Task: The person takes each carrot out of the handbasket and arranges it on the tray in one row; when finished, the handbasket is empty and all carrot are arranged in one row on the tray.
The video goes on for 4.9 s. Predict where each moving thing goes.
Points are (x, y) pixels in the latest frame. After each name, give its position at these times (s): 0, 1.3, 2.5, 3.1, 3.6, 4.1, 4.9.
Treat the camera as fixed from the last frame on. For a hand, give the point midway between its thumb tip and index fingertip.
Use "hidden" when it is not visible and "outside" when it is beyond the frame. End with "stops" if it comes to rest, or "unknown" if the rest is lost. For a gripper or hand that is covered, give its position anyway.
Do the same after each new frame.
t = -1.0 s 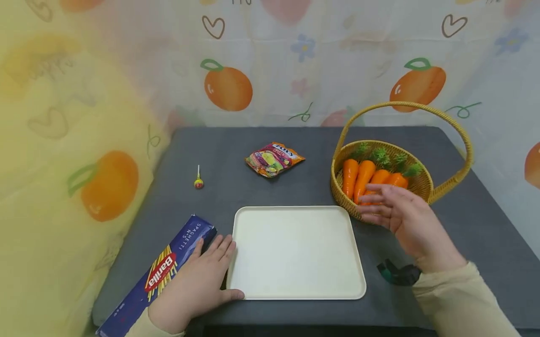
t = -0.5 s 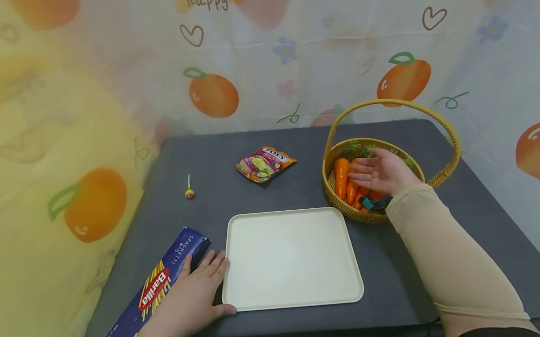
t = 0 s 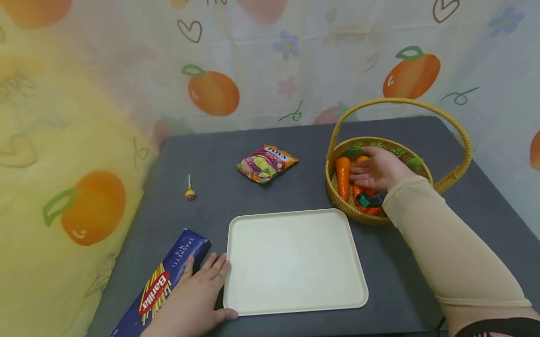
orange carrot with green top: (343, 177) (357, 168) (241, 256) (247, 261) stops
orange carrot with green top: (359, 182) (359, 182) (359, 182) (359, 182) (359, 182) (359, 182) (347, 169)
right hand: (356, 156) (340, 155) (244, 236) (250, 238) (376, 154) (383, 160) (354, 154)

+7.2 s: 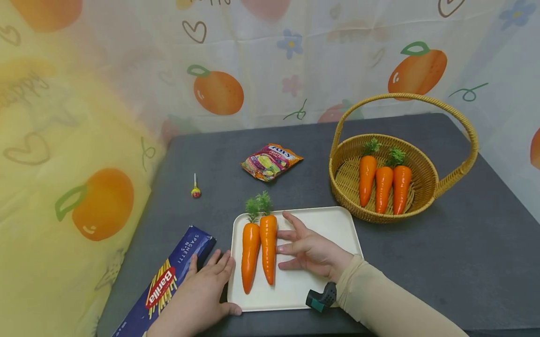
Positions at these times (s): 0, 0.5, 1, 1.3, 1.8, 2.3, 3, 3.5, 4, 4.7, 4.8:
orange carrot with green top: (366, 179) (366, 179) (366, 179) (366, 179) (366, 179) (345, 166) (345, 161) (351, 165) (316, 225) (277, 243) (275, 244)
right hand: (276, 227) (285, 218) (356, 161) (392, 144) (376, 149) (353, 148) (336, 150) (341, 150) (302, 207) (281, 227) (281, 228)

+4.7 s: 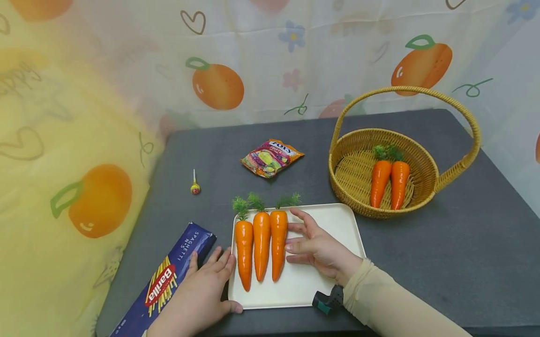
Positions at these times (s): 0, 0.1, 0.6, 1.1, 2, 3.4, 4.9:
orange carrot with green top: (380, 181) (380, 181) (380, 181) (380, 181) (365, 176) (346, 166) (310, 233)
right hand: (282, 225) (282, 225) (283, 230) (402, 153) (381, 156) (332, 149) (296, 207)

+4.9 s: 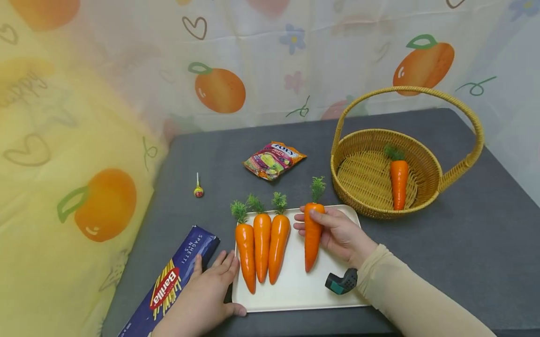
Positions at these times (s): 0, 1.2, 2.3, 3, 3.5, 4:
orange carrot with green top: (313, 234) (299, 254) stops
orange carrot with green top: (399, 182) (399, 182) hidden (357, 178) (347, 177) (353, 167)
right hand: (298, 208) (308, 224) unknown

